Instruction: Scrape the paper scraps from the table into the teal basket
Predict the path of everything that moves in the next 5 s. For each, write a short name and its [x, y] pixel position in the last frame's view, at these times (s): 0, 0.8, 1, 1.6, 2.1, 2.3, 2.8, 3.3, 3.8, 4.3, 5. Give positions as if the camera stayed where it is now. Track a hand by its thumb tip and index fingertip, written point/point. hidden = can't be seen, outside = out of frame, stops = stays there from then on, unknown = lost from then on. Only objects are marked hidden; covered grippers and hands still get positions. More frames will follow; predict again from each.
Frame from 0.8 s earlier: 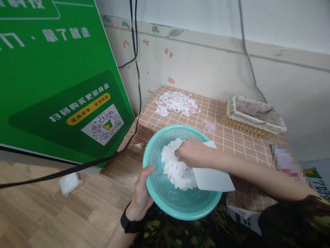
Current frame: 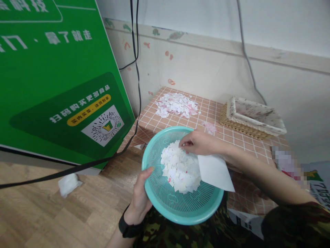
teal plastic basket: [183, 176] [170, 185] [170, 185] [171, 183] [149, 189] [155, 180] [170, 167] stops
white scraper card: [215, 170] [224, 140] [224, 139] [227, 134] [191, 128] [188, 129] [167, 106] [174, 105] [187, 107] [184, 111] [178, 113]
left hand: [151, 167]/[160, 163] [141, 177]/[145, 177] [142, 179]/[144, 178] [140, 175]/[145, 174] [125, 189]/[124, 190] [135, 175]/[137, 178] [150, 157]/[154, 159] stops
right hand: [186, 148]/[181, 151] [212, 123]/[211, 124] [212, 123]/[211, 122] [217, 109]/[218, 112] [213, 112]/[204, 114] [195, 125]/[194, 124] [173, 107]/[170, 103] [177, 104]/[173, 104] [186, 101]/[184, 99] [183, 106]/[180, 104] [178, 107]/[174, 106]

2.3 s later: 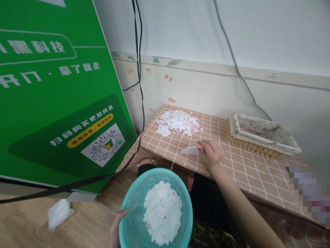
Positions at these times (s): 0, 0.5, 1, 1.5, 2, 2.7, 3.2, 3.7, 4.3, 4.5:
teal plastic basket: [156, 215] [174, 195] [172, 193] stops
white scraper card: [191, 150] [168, 126] [175, 124] [188, 126] [186, 130] [180, 132] [170, 131] [171, 135] [180, 135] [180, 134]
left hand: [133, 209]/[134, 212] [151, 183]/[155, 186] stops
right hand: [199, 145]/[197, 144] [174, 126]/[171, 123] [178, 123]/[174, 123] [187, 120]/[184, 118] [184, 125]/[181, 123] [179, 127]/[175, 125] [174, 129]/[168, 125] [175, 134]/[169, 132] [181, 136]/[175, 134] [182, 135]/[176, 133]

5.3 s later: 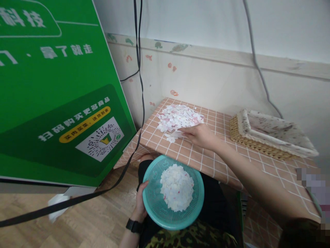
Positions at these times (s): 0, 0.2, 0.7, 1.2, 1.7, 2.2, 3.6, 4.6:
teal plastic basket: [173, 192] [174, 191] [171, 190] [169, 187] [168, 186] stops
white scraper card: [181, 134] [179, 131] [184, 137] [184, 147] [179, 138] [185, 140] [190, 127] [192, 132]
spread of white and pink paper scraps: [179, 119] [180, 118] [181, 119] [183, 119] [183, 119] [183, 116] [184, 110] [184, 112]
left hand: [149, 182]/[153, 183] [150, 182]/[153, 183] [147, 185]/[151, 184] [144, 179]/[148, 177] [142, 175]/[147, 172] stops
right hand: [185, 134]/[178, 130] [181, 133]/[174, 130] [189, 141]/[183, 135] [189, 154]/[181, 146] [184, 145]/[176, 136] [193, 146]/[187, 137] [196, 126]/[191, 123] [197, 127]/[192, 123]

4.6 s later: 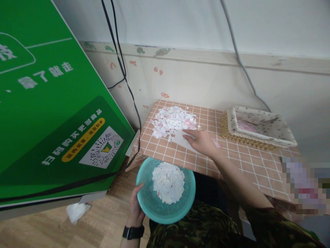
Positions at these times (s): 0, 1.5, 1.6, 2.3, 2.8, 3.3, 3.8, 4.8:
white scraper card: [183, 140] [191, 147] [187, 148] [187, 135] [188, 139] [186, 136] [188, 144] [188, 150]
right hand: [187, 135]/[182, 131] [195, 139]/[196, 134] [193, 141]/[192, 135] [188, 127]/[186, 125] [187, 130]/[184, 127] [184, 129]/[181, 126] [185, 136]/[180, 133] [190, 140]/[187, 136]

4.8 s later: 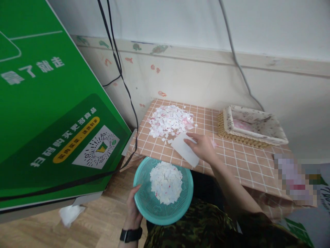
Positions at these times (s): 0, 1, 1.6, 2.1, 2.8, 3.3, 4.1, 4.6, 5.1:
white scraper card: [186, 149] [197, 145] [192, 130] [194, 134] [196, 129] [199, 133] [198, 136] [196, 134] [185, 130]
right hand: [187, 139]/[184, 135] [202, 137]/[201, 133] [192, 122]/[189, 118] [193, 126]/[189, 123] [193, 121]/[190, 118] [201, 128]/[199, 125] [200, 131]/[197, 127] [197, 130]/[195, 125] [189, 129]/[187, 125]

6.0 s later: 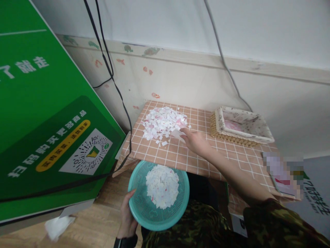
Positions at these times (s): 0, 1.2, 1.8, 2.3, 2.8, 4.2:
white scraper card: [179, 136] [175, 135] [182, 135] [187, 135] [188, 145] [182, 144]
right hand: [183, 136]/[181, 131] [179, 136]/[174, 136] unknown

